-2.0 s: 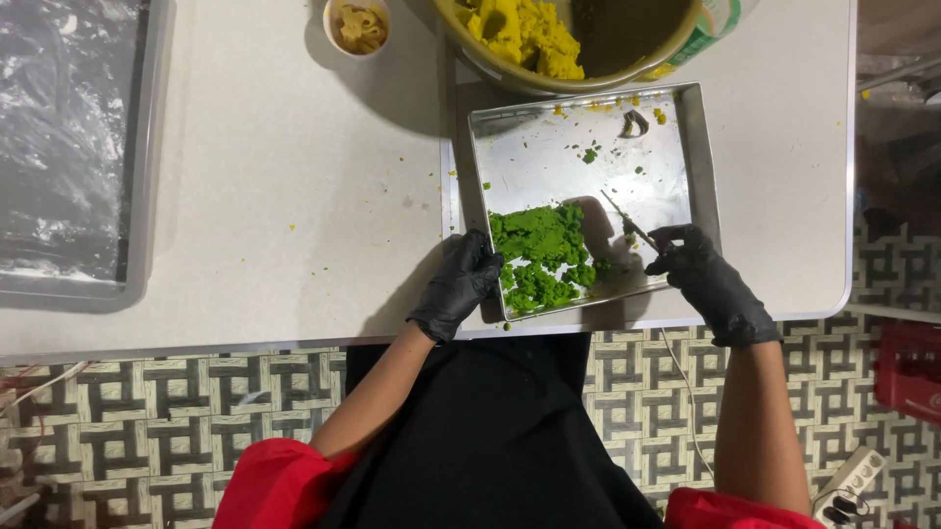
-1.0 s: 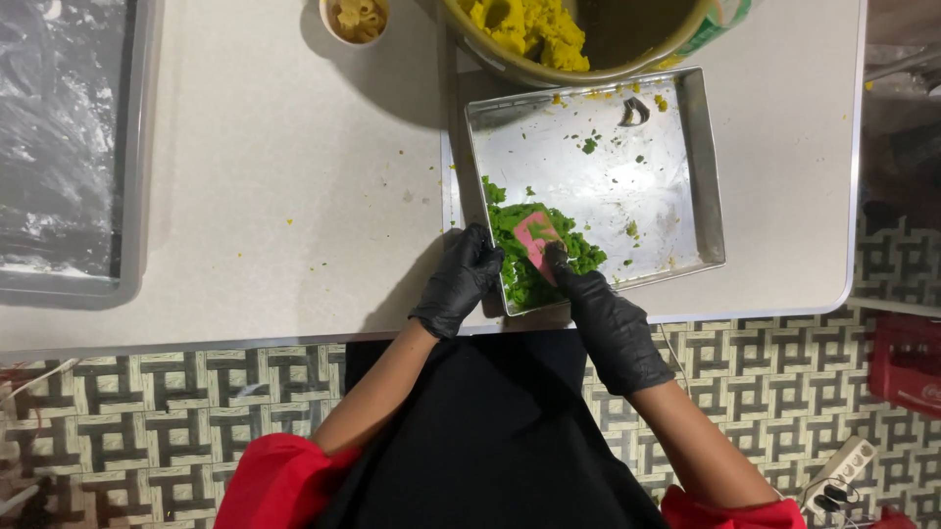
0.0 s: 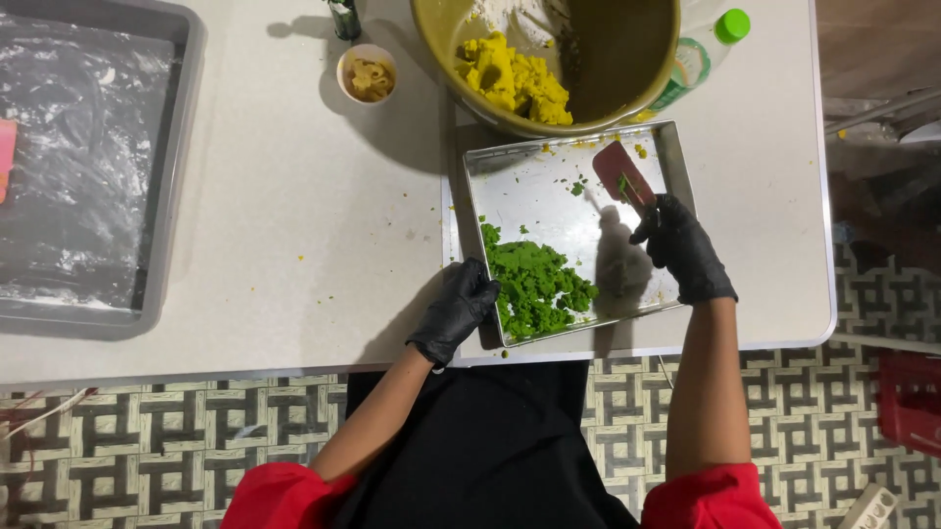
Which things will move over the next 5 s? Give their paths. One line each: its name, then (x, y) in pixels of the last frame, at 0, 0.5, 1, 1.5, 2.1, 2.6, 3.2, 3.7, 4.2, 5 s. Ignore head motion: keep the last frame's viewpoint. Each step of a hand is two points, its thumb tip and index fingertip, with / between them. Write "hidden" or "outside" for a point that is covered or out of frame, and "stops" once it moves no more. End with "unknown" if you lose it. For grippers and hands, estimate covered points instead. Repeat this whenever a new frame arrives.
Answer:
pink spatula: (628, 184) (541, 235) (580, 249) (654, 265) (576, 290) (599, 270) (537, 259) (533, 252) (605, 277) (584, 290)
green dough: (534, 284) (528, 284) (528, 286) (528, 286) (526, 282) (533, 279) (518, 284) (518, 271) stops
right hand: (658, 207)/(645, 200) (550, 269)/(554, 240) (576, 313)/(572, 288) (688, 265)/(687, 282) (588, 301)/(595, 300) (608, 298)/(611, 288) (551, 301)/(546, 277) (560, 300)/(549, 260) (652, 311)/(630, 294) (596, 291)/(611, 305)

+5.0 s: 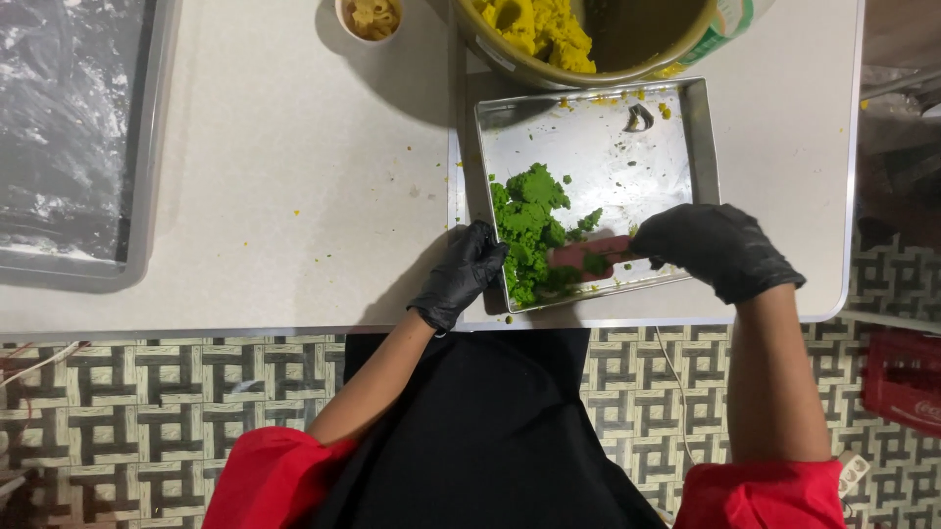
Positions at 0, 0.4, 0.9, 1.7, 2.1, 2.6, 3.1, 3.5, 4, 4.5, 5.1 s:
pink spatula: (595, 256) (572, 263) (562, 282) (564, 280) (583, 263) (578, 256) (576, 246) (579, 242) (607, 212) (610, 176) (546, 239)
green dough: (529, 229) (530, 229) (531, 228) (532, 220) (534, 213) (536, 211) (536, 208) (536, 208) (539, 209) (539, 209) (537, 201)
right hand: (609, 258)/(623, 272) (585, 260)/(603, 278) (566, 287)/(592, 296) (581, 275)/(587, 276) (602, 256)/(598, 256) (604, 244)/(600, 241) (604, 235)/(596, 227) (601, 232)/(590, 225) (635, 216)/(626, 222) (619, 219)/(622, 202) (590, 267)/(585, 248)

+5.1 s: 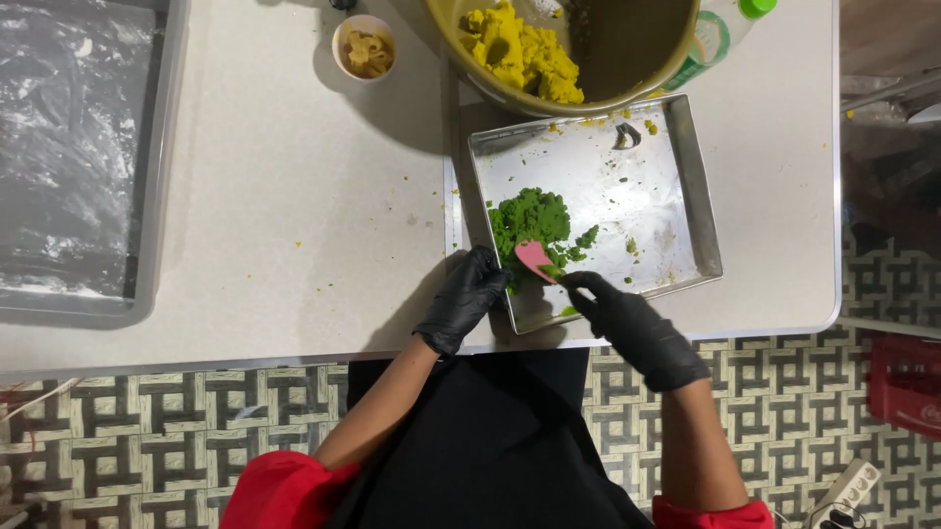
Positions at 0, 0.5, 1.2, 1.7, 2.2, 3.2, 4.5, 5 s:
pink spatula: (540, 264) (546, 224) (542, 227) (611, 207) (525, 208) (512, 264) (631, 265) (529, 230)
rectangular metal baking pan: (594, 212) (593, 208) (593, 214) (579, 224) stops
green dough: (529, 228) (522, 238) (520, 246) (505, 243) (505, 242) (513, 250) (514, 248) (505, 247)
left hand: (508, 278)/(497, 279) (510, 276)/(497, 280) (510, 273)/(494, 279) (477, 276)/(468, 271) (479, 286)/(467, 252) stops
right hand: (583, 291)/(577, 272) (564, 277)/(553, 250) (565, 271)/(560, 249) (631, 238)/(627, 232) (566, 213)/(565, 197) (554, 310)/(535, 286) (642, 296)/(637, 296) (558, 279)/(552, 268)

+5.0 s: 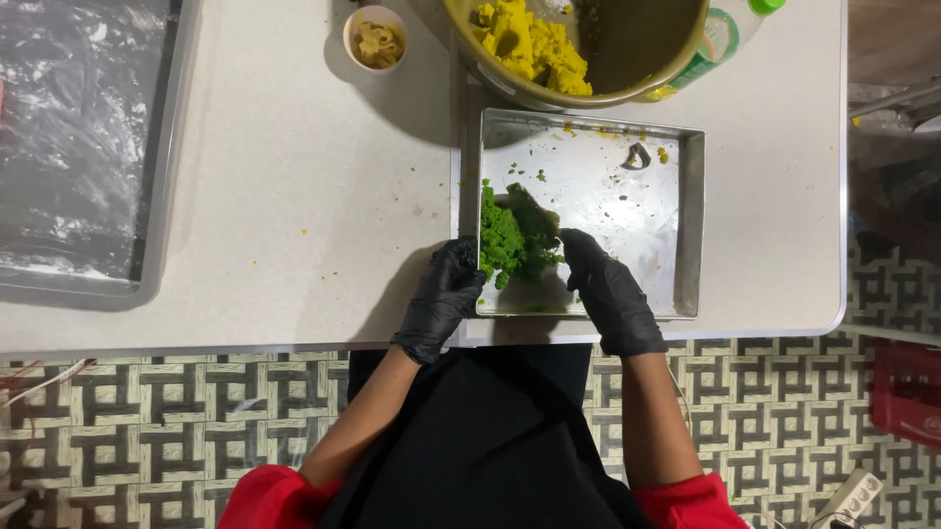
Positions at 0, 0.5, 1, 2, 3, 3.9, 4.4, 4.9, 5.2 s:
pink spatula: (537, 219) (523, 262) (585, 154) (546, 241) (524, 206) (572, 295) (515, 281) (523, 254) (537, 228)
right hand: (564, 268)/(559, 258) (558, 309)/(547, 277) (605, 184)/(603, 181) (601, 261)/(588, 241) (560, 241)/(542, 219) (611, 294)/(603, 278) (535, 294)/(528, 276) (562, 279)/(555, 267) (567, 264)/(557, 251)

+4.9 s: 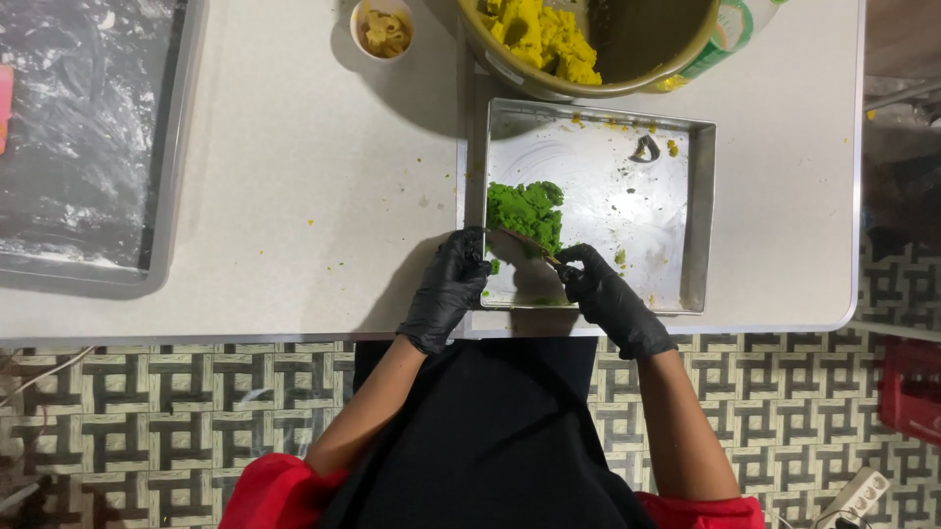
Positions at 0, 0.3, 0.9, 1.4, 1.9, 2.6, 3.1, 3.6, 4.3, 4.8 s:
pink spatula: (529, 247) (544, 221) (529, 208) (553, 206) (518, 173) (511, 193) (644, 199) (521, 184) (528, 222) (521, 153)
right hand: (569, 273)/(561, 260) (574, 257)/(564, 245) (551, 263)/(536, 229) (583, 260)/(575, 220) (540, 221)/(536, 199) (544, 222)/(531, 192) (658, 221)/(653, 217) (568, 220)/(554, 194) (566, 271)/(550, 242) (552, 160)/(546, 155)

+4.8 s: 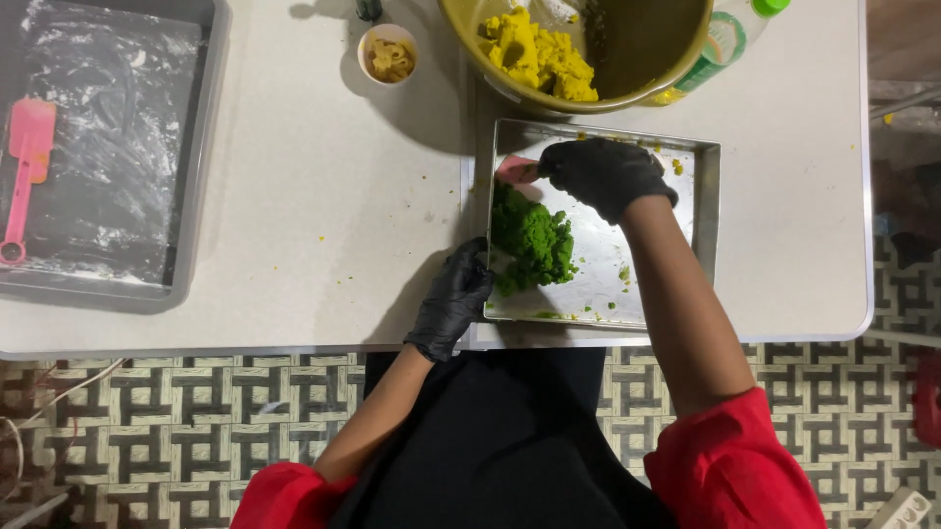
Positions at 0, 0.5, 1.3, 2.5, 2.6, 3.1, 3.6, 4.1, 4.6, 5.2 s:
pink spatula: (520, 170) (521, 226) (526, 238) (628, 301) (628, 313) (525, 273) (560, 234) (522, 280) (571, 256) (574, 235)
left hand: (489, 272)/(482, 239) (493, 272)/(482, 238) (493, 278)/(483, 244) (492, 284)/(484, 267) stops
right hand: (550, 177)/(545, 172) (550, 235)/(547, 235) (553, 264)/(548, 255) (663, 321)/(660, 312) (655, 326)/(653, 315) (557, 298)/(552, 278) (584, 270)/(574, 260) (552, 308)/(547, 297) (582, 281)/(578, 271) (581, 274)/(587, 242)

